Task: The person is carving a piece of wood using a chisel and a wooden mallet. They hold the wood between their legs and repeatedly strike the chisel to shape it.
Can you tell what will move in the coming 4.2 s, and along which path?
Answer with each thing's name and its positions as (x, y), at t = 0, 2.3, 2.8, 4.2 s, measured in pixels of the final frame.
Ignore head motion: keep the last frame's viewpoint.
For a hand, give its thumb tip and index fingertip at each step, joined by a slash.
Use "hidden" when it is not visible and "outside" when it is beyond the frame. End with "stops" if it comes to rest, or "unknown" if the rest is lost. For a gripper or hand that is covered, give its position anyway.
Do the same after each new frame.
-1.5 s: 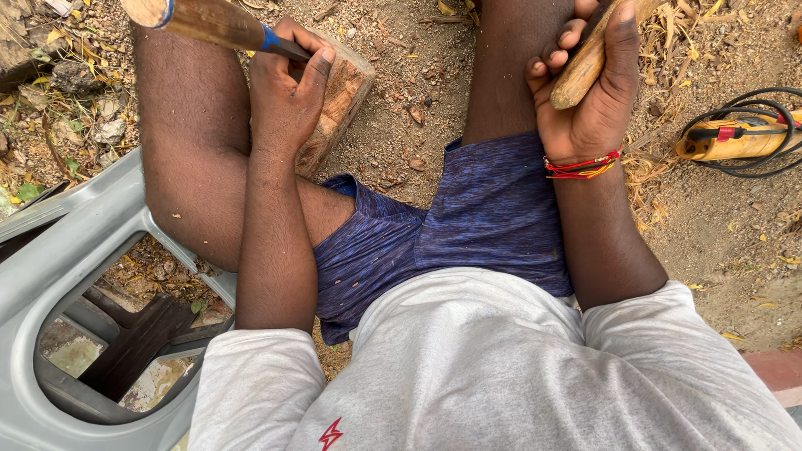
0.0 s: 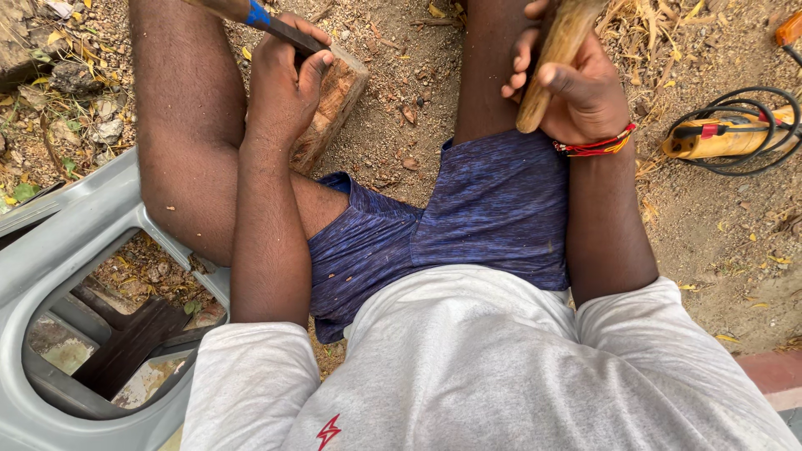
wooden-handled chisel with blue tape: (253, 15) (195, 24) (238, 11) (278, 19)
wooden mallet: (564, 38) hidden (458, 25) (468, 33)
left hand: (335, 48)/(323, 40) (300, 39)/(302, 25) (321, 41)/(320, 41) (348, 55)/(340, 56)
right hand: (544, 69)/(535, 11) (464, 4)/(478, 28) (421, 55)/(439, 49) (430, 40)/(439, 39)

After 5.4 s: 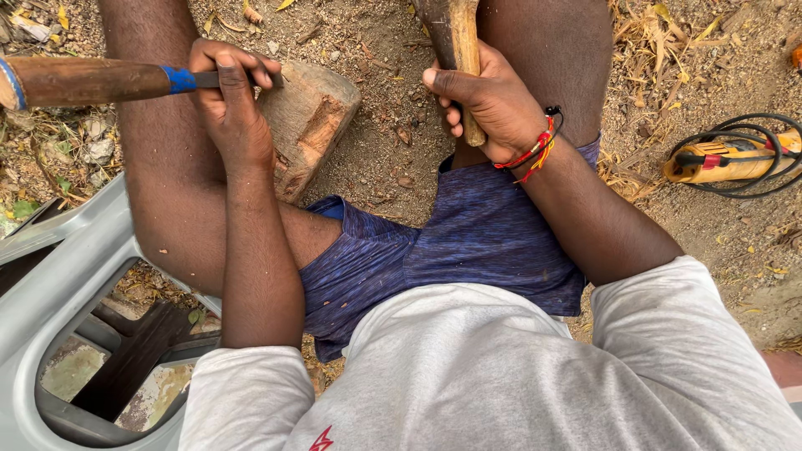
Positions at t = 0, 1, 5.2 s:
wooden-handled chisel with blue tape: (138, 81) (255, 12) (201, 54)
wooden mallet: (461, 31) (448, 75) hidden
left hand: (225, 57)/(246, 68) (322, 42)/(311, 51) (305, 62)/(294, 64)
right hand: (427, 76)/(436, 65) (420, 118)/(452, 74) unknown

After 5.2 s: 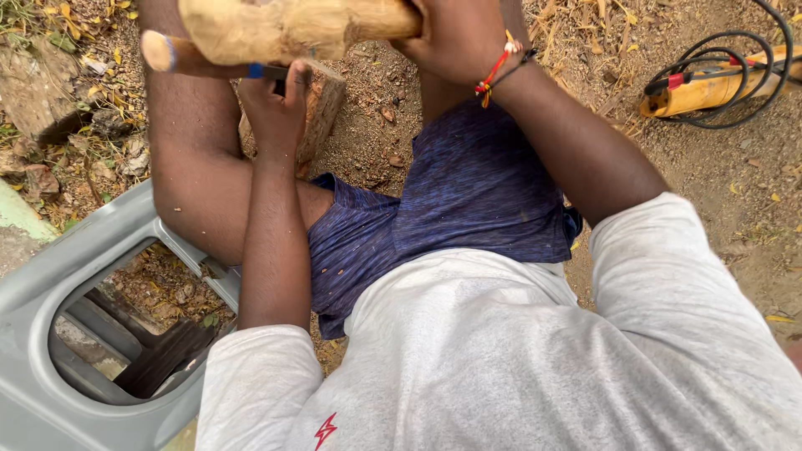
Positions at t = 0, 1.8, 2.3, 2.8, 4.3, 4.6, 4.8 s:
wooden-handled chisel with blue tape: (215, 61) (263, 42) (270, 106) (234, 68) (305, 65) (295, 57) (261, 49)
wooden mallet: hidden hidden hidden (497, 9) hidden outside outside
left hand: (299, 63)/(291, 67) (308, 62)/(297, 61) (323, 52)/(309, 56) (312, 58)/(302, 56) (319, 43)/(314, 56) (320, 51)/(313, 56) (298, 51)/(297, 54)

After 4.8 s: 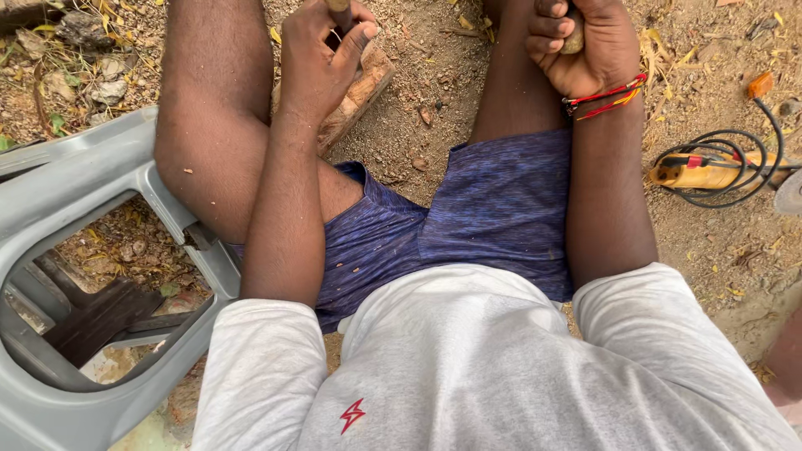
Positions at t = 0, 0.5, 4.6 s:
wooden-handled chisel with blue tape: (338, 10) (338, 20) outside
wooden mallet: (571, 35) (582, 37) outside
left hand: (382, 29)/(369, 30) (365, 25)/(355, 16) (352, 26)/(347, 21)
right hand: outside/(577, 10) outside/(584, 12) (483, 8)/outside

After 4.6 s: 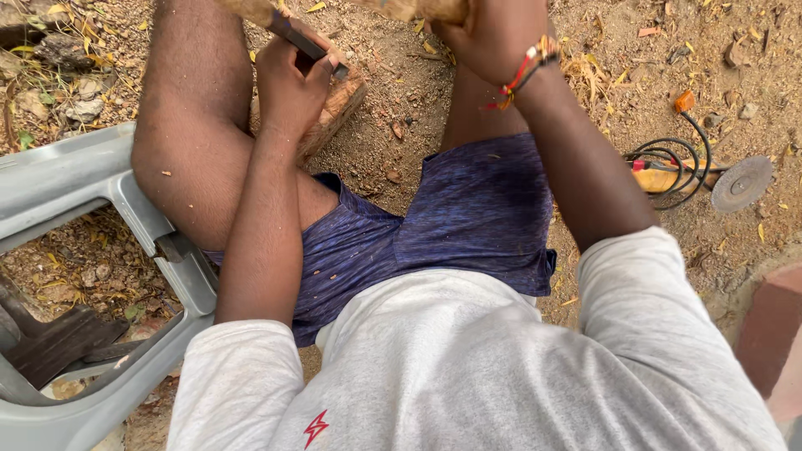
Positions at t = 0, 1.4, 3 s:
wooden-handled chisel with blue tape: (273, 20) hidden (282, 46)
wooden mallet: (420, 9) (348, 44) (343, 18)
left hand: (325, 55)/(321, 49) (316, 65)/(303, 43) (319, 69)/(311, 65)
right hand: (440, 38)/(463, 10) (405, 81)/(416, 59) (416, 46)/(434, 23)

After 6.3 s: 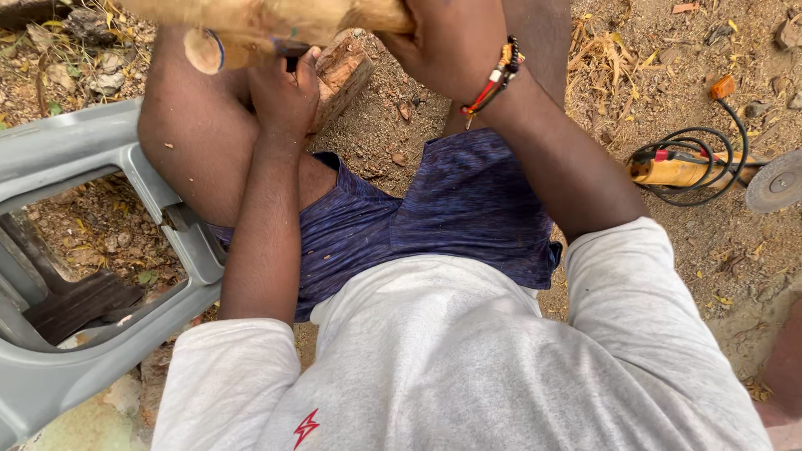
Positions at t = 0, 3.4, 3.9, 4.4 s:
wooden-handled chisel with blue tape: (241, 53) (312, 27) (309, 29) (323, 30)
wooden mallet: (288, 15) (486, 80) (492, 71) (493, 72)
left hand: (311, 53)/(301, 46) (349, 66)/(341, 61) (366, 55)/(365, 52) (371, 64)/(363, 62)
right hand: (386, 31)/(403, 12) (479, 37)/(482, 52) (482, 21)/(483, 36) (479, 23)/(481, 37)

